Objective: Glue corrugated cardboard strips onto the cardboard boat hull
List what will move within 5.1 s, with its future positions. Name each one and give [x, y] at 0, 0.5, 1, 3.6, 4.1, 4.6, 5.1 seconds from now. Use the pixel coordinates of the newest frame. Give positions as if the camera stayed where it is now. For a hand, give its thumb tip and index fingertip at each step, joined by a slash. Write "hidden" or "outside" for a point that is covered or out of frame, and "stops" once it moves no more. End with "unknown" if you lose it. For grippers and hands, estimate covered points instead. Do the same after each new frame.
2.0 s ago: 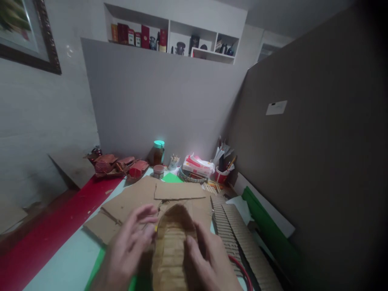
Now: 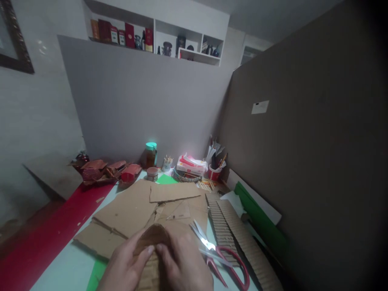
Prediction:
cardboard boat hull: [152, 263] [155, 278] [155, 289] hidden [141, 278] [139, 272] [138, 284]
corrugated cardboard strip: [247, 242] [247, 242] [247, 242] [238, 229] [195, 268] [154, 270] [156, 279]
right hand: [162, 245]/[156, 238] [162, 233]/[152, 235] [161, 235]/[149, 237] [235, 227]/[235, 219] [195, 247]/[190, 229] [162, 251]/[158, 232] [163, 245]/[163, 224]

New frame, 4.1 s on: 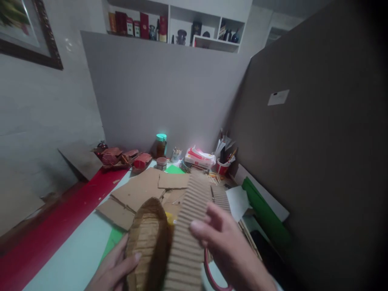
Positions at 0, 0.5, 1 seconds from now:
corrugated cardboard strip: [189, 234] [157, 239] [159, 244]
left hand: [143, 242]/[142, 223] [145, 232]/[148, 224] [158, 247]/[157, 227]
right hand: [193, 224]/[191, 210] [166, 228]/[164, 211] [167, 222]/[168, 206]

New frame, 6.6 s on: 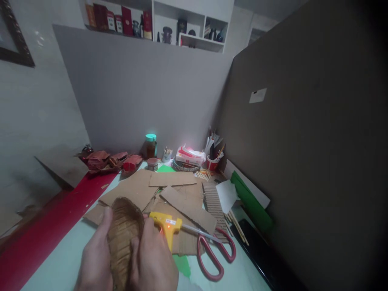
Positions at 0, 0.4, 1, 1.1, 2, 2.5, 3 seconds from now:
cardboard boat hull: [124, 242] [143, 231] [145, 226] [141, 229] [141, 241] [154, 237] [152, 238]
corrugated cardboard strip: [188, 209] [170, 196] [182, 208] [162, 215] [154, 230] [167, 237] [165, 236]
left hand: [121, 208]/[132, 202] [144, 213]/[143, 205] [140, 211]/[139, 198] [140, 208]/[142, 197] [157, 219]/[151, 202] [171, 234]/[160, 214] [173, 244]/[168, 215]
right hand: [138, 248]/[141, 221] [170, 196]/[169, 204] [180, 188]/[184, 192] [166, 206]/[172, 207] [165, 214]/[170, 195] [169, 202]/[165, 199] [168, 205]/[165, 195]

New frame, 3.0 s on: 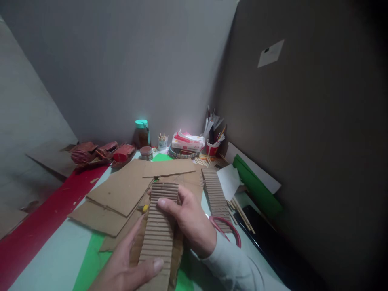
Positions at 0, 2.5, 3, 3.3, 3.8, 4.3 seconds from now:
cardboard boat hull: [139, 242] hidden [113, 262] [116, 250] [116, 253] hidden
corrugated cardboard strip: [158, 236] [142, 231] [135, 242] [136, 240] [137, 251] [120, 254]
right hand: [157, 202]/[154, 189] [155, 203]/[149, 194] [156, 194]/[153, 200] [166, 187]/[163, 194] [162, 190]/[163, 198] [145, 192]/[144, 195]

